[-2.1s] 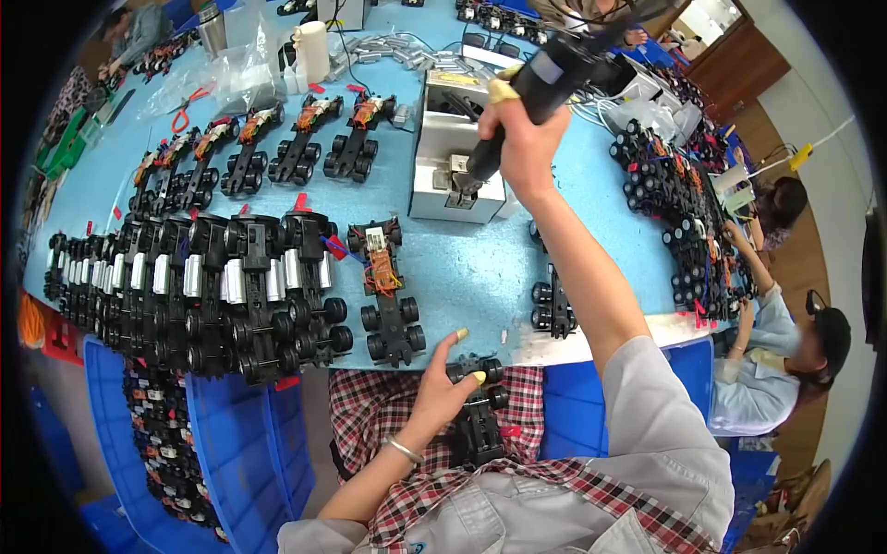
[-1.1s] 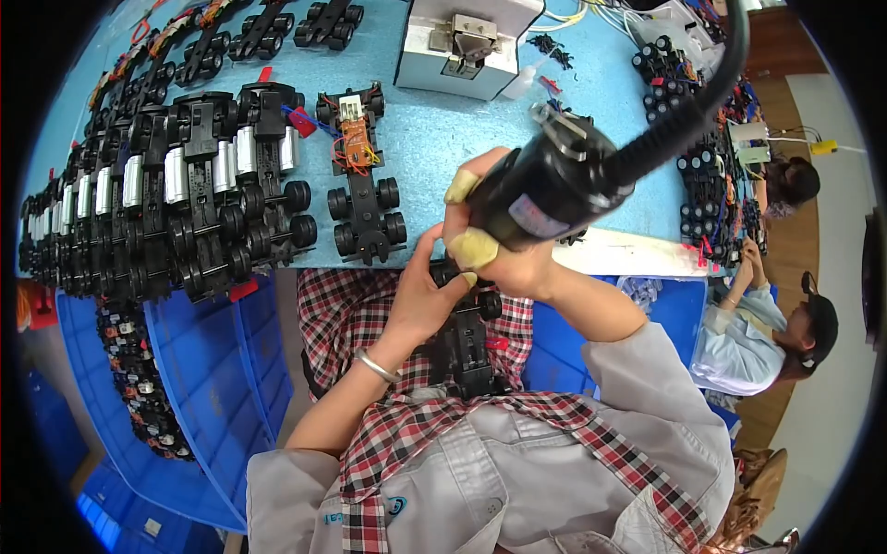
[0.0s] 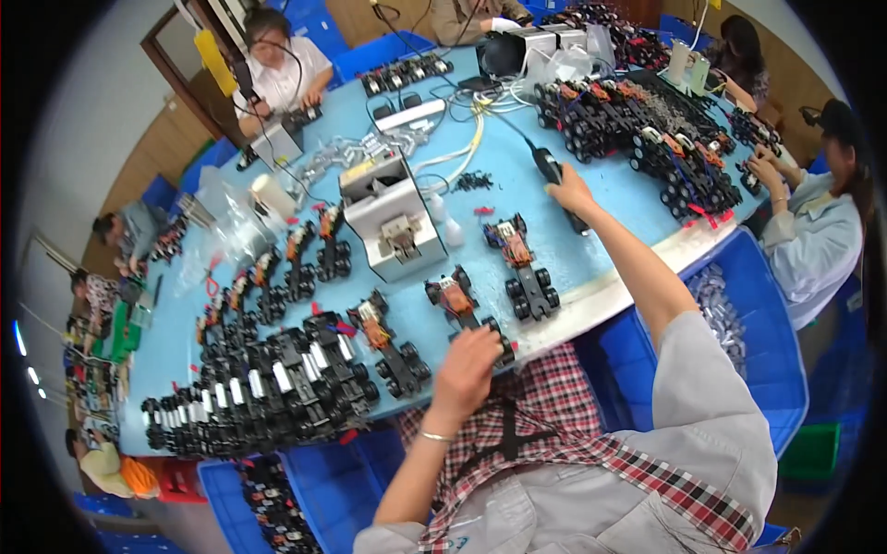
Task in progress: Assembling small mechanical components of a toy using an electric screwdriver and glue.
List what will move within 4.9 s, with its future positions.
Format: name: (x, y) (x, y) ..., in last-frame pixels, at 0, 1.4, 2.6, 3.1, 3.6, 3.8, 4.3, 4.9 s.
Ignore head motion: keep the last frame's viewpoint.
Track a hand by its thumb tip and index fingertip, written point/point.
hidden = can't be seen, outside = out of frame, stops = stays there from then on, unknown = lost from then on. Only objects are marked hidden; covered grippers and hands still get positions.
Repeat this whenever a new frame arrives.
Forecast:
black toy truck chassis with orange wires: (467, 316) (452, 300) stops
pile of silver cylinder parts: (353, 155) (374, 169) (363, 192) (387, 164) stops
silver cylinder part: hidden hidden hidden hidden (374, 234) (487, 349) (477, 335) (492, 332)
left hand: (488, 362)/(499, 346) (322, 162)/(312, 161) (354, 161)/(349, 153) (405, 149)/(409, 139) (353, 219)/(364, 230) (488, 347)/(480, 335) (482, 333)/(466, 328) (489, 336)/(484, 335)
right hand: (549, 189)/(558, 173) (414, 141)/(413, 127) (387, 172)/(377, 172) (637, 263)/(634, 267) (666, 419)/(672, 415) (632, 389)/(636, 386) (653, 378)/(649, 383) (543, 301)/(540, 286)

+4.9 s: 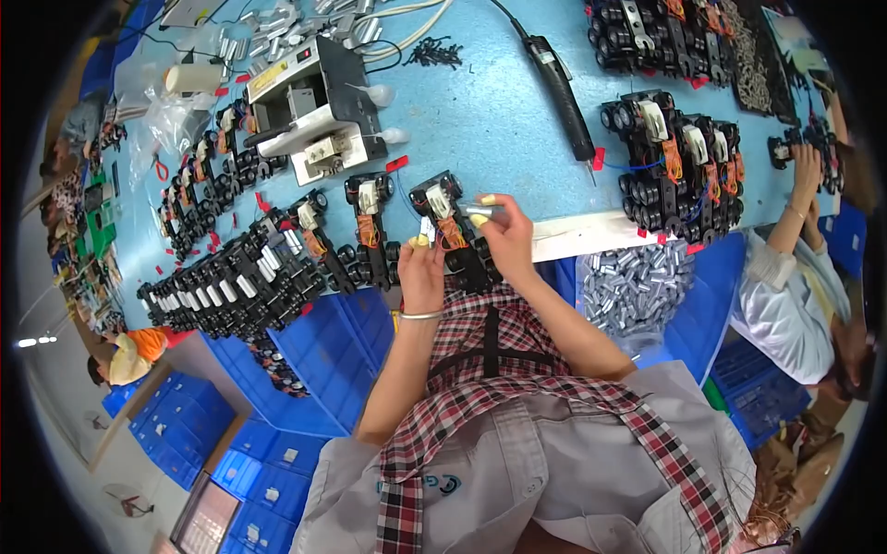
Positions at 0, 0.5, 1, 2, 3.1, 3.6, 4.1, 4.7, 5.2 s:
black toy truck chassis with orange wires: (370, 229) (370, 229) (370, 229) (370, 229) (370, 229) (385, 225) (394, 222) (391, 242) (425, 232)
black toy truck chassis with orange wires: (453, 231) (455, 229) (460, 224) (484, 192) stops
silver cylinder part: (425, 231) (434, 232) (444, 225) hidden (461, 188) stops
silver cylinder part: (484, 212) (470, 212) (474, 206) (505, 181) stops
silver cylinder part: hidden hidden hidden hidden (349, 242) (377, 231) (381, 229) (377, 218) (373, 206)
silver cylinder part: hidden hidden hidden hidden (481, 258) (400, 208) (414, 208) (411, 220) (445, 227)
left hand: (420, 240)/(416, 236) (440, 234)/(439, 218) (449, 228)/(455, 215) (385, 8)/outside (361, 244)/(353, 228) (385, 231)/(386, 235) (391, 231)/(387, 237) (381, 244)/(370, 256) (379, 224)/(375, 196)
right hand: (479, 221)/(482, 203) (481, 213)/(482, 200) (480, 212)/(484, 208) (569, 284)/(570, 281) (478, 269)/(486, 244) (414, 217)/(413, 191) (421, 215)/(425, 206) (408, 228)/(417, 221) (442, 229)/(452, 221)

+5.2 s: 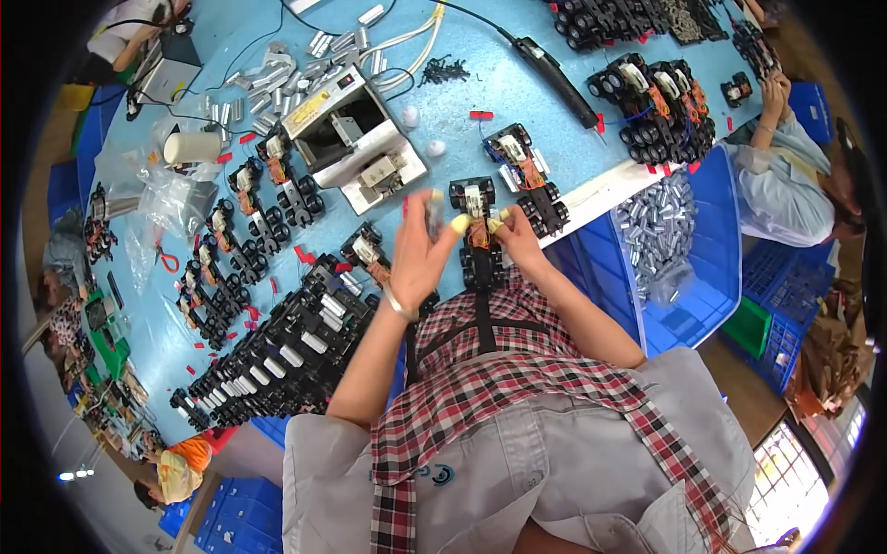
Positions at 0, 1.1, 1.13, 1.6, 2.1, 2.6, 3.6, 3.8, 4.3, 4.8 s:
black toy truck chassis with orange wires: (478, 233) (475, 227) (476, 234) (480, 218) (490, 206) stops
black toy truck chassis with orange wires: (374, 263) (374, 263) (374, 263) (374, 263) (374, 263) (374, 263) (400, 270) (433, 258) (434, 250) (439, 252)
silver cylinder part: (435, 215) (456, 222) (455, 227) hidden hidden hidden (475, 210) stops
silver cylinder part: (495, 222) (494, 210) (494, 215) (499, 205) (507, 192) stops
silver cylinder part: hidden hidden hidden hidden hidden (397, 53) (386, 295) (406, 279) (413, 259) (421, 257)
left hand: (453, 226)/(437, 204) (460, 243)/(463, 224) (461, 246)/(463, 226) (470, 223)/(440, 201) (364, 69)/(351, 65) (397, 76)/(385, 64) (396, 298)/(390, 287) (410, 279)/(408, 268) (421, 263)/(422, 254) (428, 262)/(430, 253)
right hand: (491, 226)/(497, 216) (491, 230)/(493, 221) (492, 231)/(494, 222) (601, 215)/(599, 209) (588, 249)/(592, 239) (632, 249)/(627, 245) (410, 262)/(411, 248) (449, 257)/(457, 248) (452, 248)/(457, 238) (455, 247)/(459, 235)

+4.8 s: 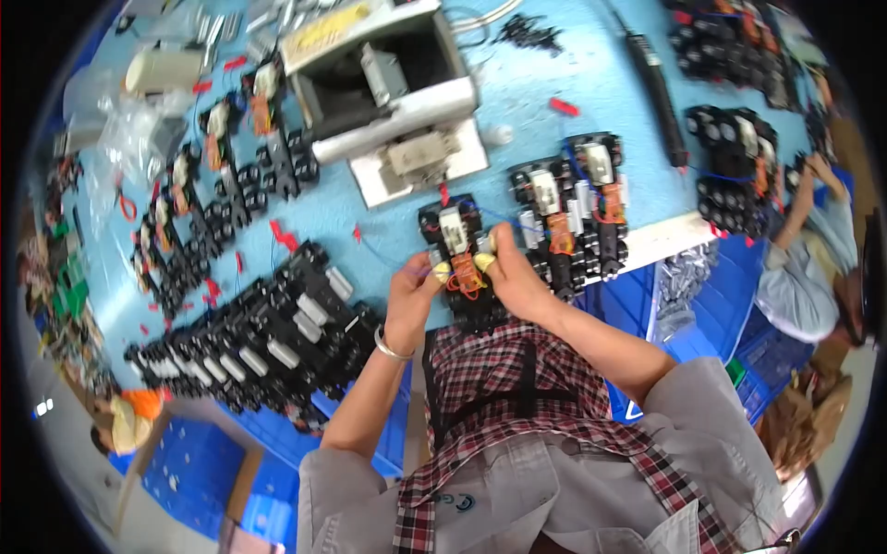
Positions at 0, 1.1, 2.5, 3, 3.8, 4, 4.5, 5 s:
black toy truck chassis with orange wires: (463, 263) (491, 246) stops
black toy truck chassis with orange wires: (274, 127) (274, 127) (274, 127) (274, 127) (278, 158) (282, 149) hidden hidden
silver cylinder part: hidden outside (260, 119) (255, 142) (268, 156) (273, 146) hidden hidden
silver cylinder part: hidden hidden (323, 98) (316, 123) (316, 136) (322, 126) hidden hidden
left hand: (445, 270)/(447, 257) outside (271, 126)/(263, 109) (264, 150)/(266, 134) (275, 157)/(290, 144) (279, 149)/(295, 136) (260, 166)/(266, 151) (242, 55)/(246, 54)
right hand: (482, 259)/(490, 244) (616, 251)/(614, 252) (319, 108)/(327, 81) (317, 128)/(324, 99) (311, 139)/(317, 131) (317, 132)/(327, 121) (516, 275)/(526, 266) (606, 223)/(611, 222)

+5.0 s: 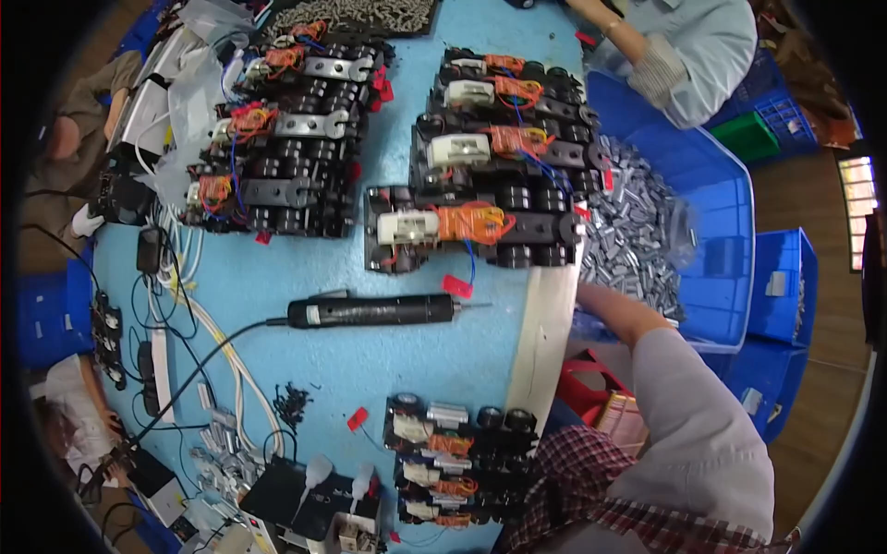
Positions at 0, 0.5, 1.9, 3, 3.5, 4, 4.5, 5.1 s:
left hand: (252, 505)/(252, 497) (269, 504)/(263, 496) outside/(318, 553) (323, 551)/(321, 536) (288, 552)/(272, 547) (270, 537)/(250, 524) outside outside
right hand: (540, 269)/(543, 255) (576, 272)/(573, 264) (318, 535)/(319, 530) (330, 543)/(326, 533) (632, 282)/(629, 290) (608, 262)/(599, 259) (639, 231)/(634, 214) outside/(308, 553)

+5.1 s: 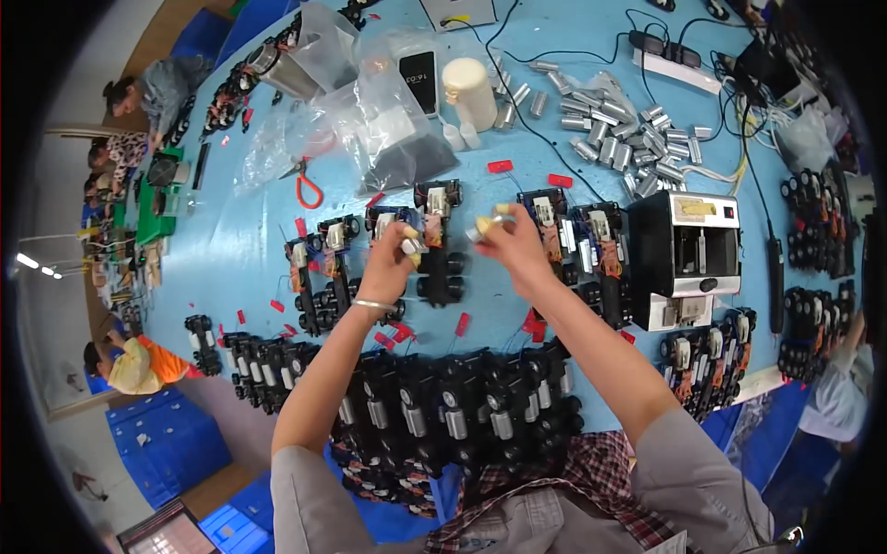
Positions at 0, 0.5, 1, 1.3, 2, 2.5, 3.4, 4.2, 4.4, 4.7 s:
black toy truck chassis with orange wires: (437, 238) (437, 238) (444, 250) (446, 246) (462, 255) (459, 258) (490, 255) stops
silver cylinder part: (413, 245) (416, 237) (424, 241) (428, 236) (437, 244) (438, 249) hidden hidden hidden hidden
silver cylinder part: (480, 231) (480, 222) (471, 235) (471, 232) (484, 243) (480, 248) (489, 248) hidden hidden hidden
silver cylinder part: hidden hidden hidden hidden hidden hidden hidden (436, 146) (311, 267) (336, 276)
left hand: (416, 257)/(412, 235) (418, 243)/(410, 228) (430, 250)/(437, 231) (432, 241)/(439, 226) (431, 241)/(431, 231) (446, 253)/(454, 245) (439, 257)/(432, 235) (440, 158)/(426, 138) (318, 265)/(306, 253) (349, 281)/(335, 268)
right hand: (488, 226)/(493, 215) (479, 225)/(484, 218) (473, 241)/(472, 238) (464, 239)/(462, 241) (481, 249)/(481, 246) (478, 252)/(479, 252) (685, 403)/(685, 397) (716, 408)/(713, 409) (715, 397)/(713, 397) (723, 391)/(720, 389)

